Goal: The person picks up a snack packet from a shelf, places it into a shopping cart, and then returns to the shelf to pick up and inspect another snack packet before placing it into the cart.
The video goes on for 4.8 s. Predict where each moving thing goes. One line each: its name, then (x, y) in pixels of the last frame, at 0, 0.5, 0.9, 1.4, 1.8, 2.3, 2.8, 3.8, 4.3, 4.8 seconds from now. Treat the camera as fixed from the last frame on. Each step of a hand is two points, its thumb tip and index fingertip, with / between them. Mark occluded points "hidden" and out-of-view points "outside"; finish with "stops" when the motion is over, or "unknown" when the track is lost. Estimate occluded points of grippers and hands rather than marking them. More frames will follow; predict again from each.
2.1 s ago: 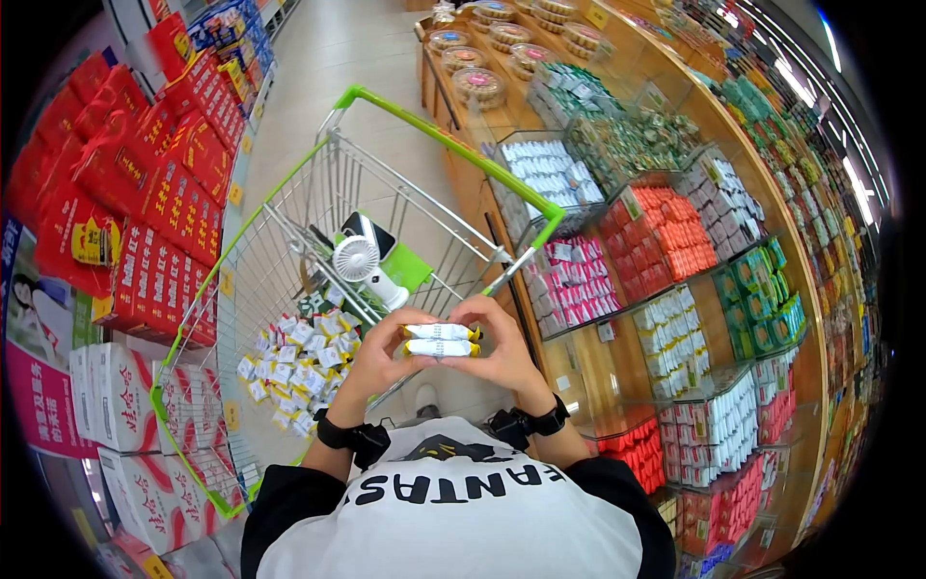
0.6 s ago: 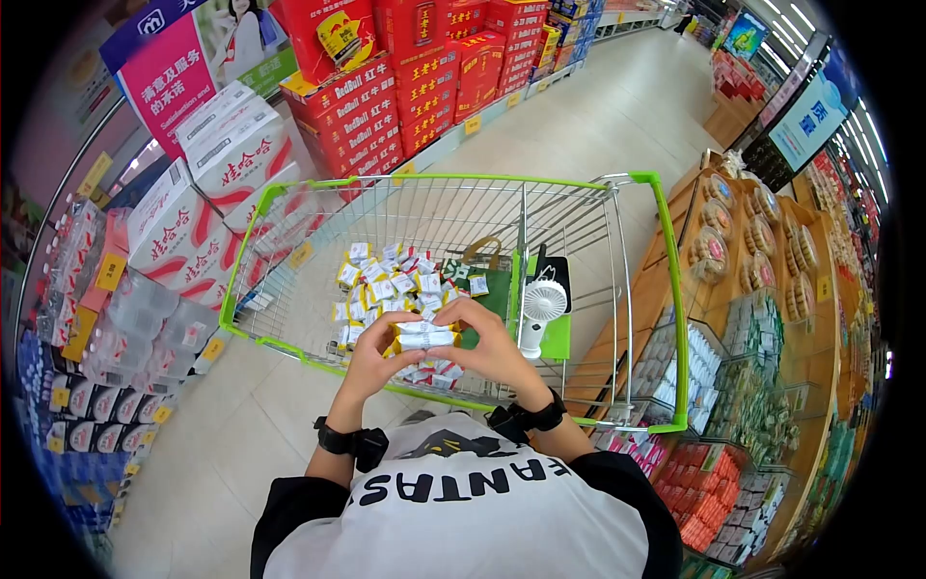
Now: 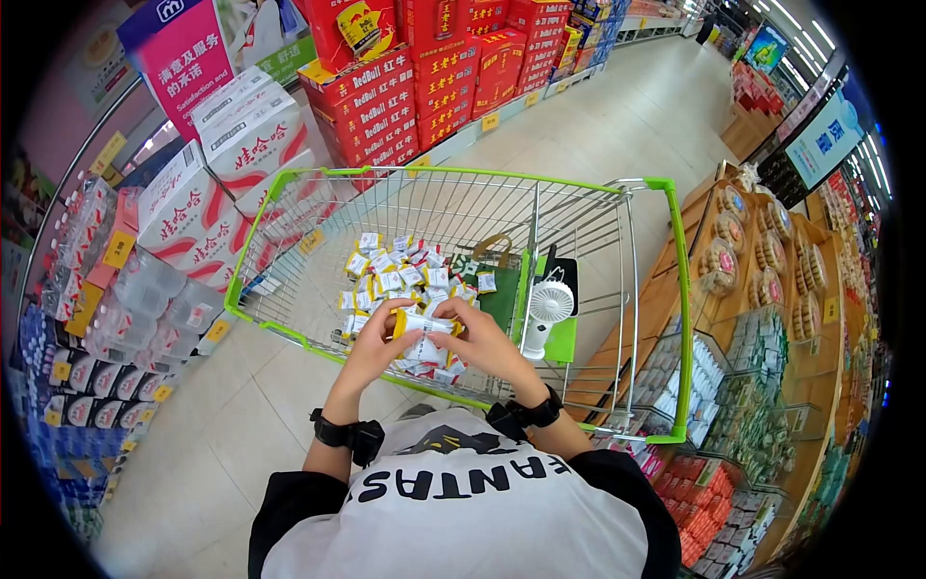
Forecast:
stack of white and yellow snack packets: (425, 326) (428, 352) (424, 340) hidden hidden hidden hidden hidden hidden hidden
left hand: (418, 333)/(413, 303) (415, 338)/(414, 322) (404, 328)/(405, 316) (374, 308)/(380, 299) (385, 315)/(382, 316) (413, 305)/(414, 306) (465, 310)/(471, 306) (525, 391)/(528, 395) (558, 473)/(559, 476) (575, 535)/(574, 537)
right hand: (434, 336)/(440, 314) (433, 344)/(446, 337) (429, 339)/(443, 332) (436, 316)/(436, 298) (448, 314)/(445, 304) (451, 330)/(451, 316) (495, 343)/(495, 330) (555, 428)/(563, 427) (594, 499)/(602, 500) (602, 554)/(607, 555)

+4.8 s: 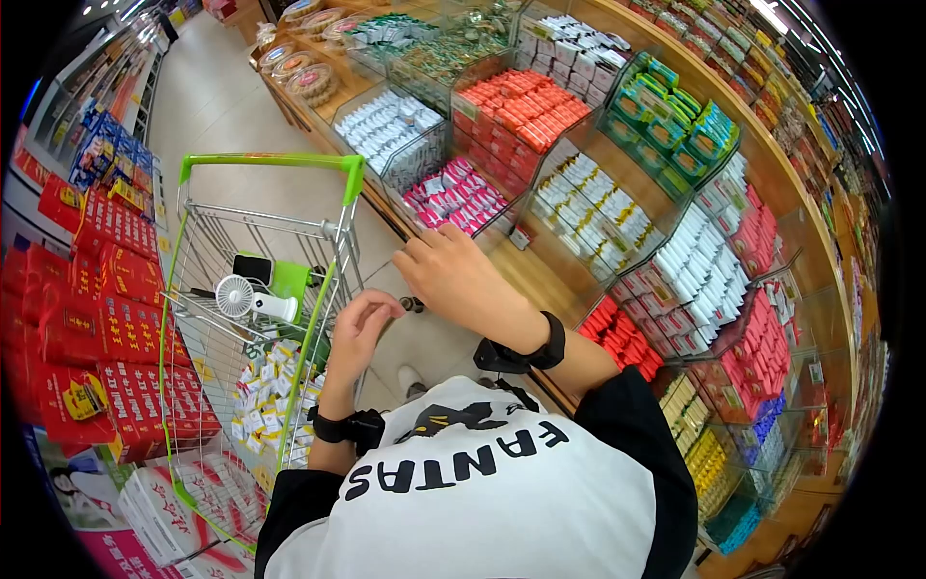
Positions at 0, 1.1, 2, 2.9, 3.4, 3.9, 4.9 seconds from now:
left hand: (387, 305)/(395, 305) (571, 275)/(573, 269) (587, 231)/(589, 227) (615, 199)/(615, 200) (612, 212)/(607, 209) (612, 213)/(607, 207) (615, 206)/(612, 203)
right hand: (416, 271)/(417, 264) (597, 281)/(599, 267) (610, 247)/(615, 240) (629, 213)/(629, 216) (616, 238)/(617, 240) (609, 244)/(611, 249) (597, 248)/(599, 251)

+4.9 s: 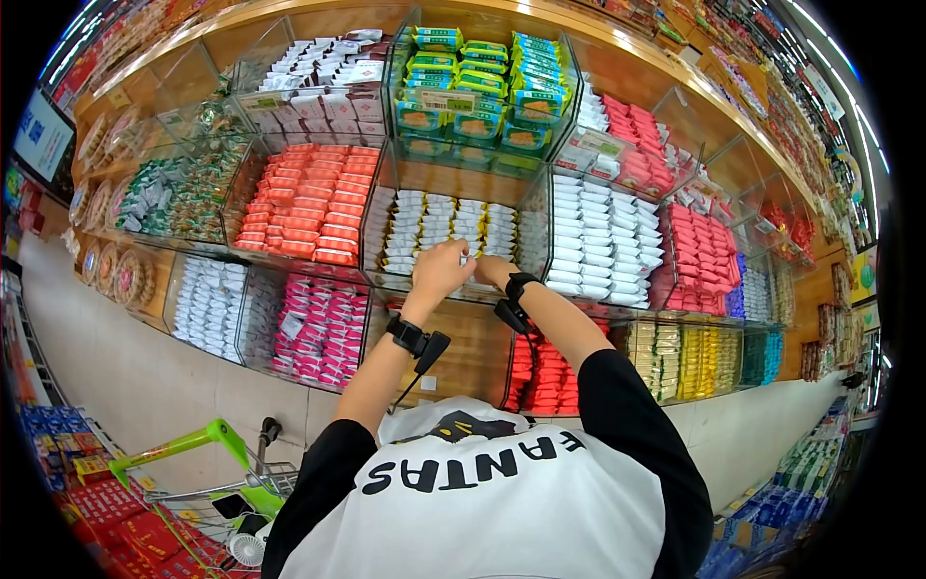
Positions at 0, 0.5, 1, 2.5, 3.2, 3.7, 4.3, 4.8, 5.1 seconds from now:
white and yellow snack packet bundle: hidden hidden hidden (481, 261) (483, 251) (476, 254) (456, 276) (454, 307) (446, 342)
left hand: (469, 254)/(464, 251) (470, 256)/(464, 251) (470, 256)/(463, 251) (467, 250)/(464, 220) (482, 268)/(475, 239) (483, 265)/(470, 235) (474, 286)/(452, 265) (471, 312)/(441, 302) (468, 348)/(435, 331)
right hand: (477, 272)/(480, 272) (476, 273)/(476, 272) (478, 273)/(484, 275) (494, 259)/(493, 256) (492, 261)/(489, 226) (479, 276)/(486, 231) (459, 295)/(465, 248) (463, 316)/(462, 283) (458, 348)/(451, 320)

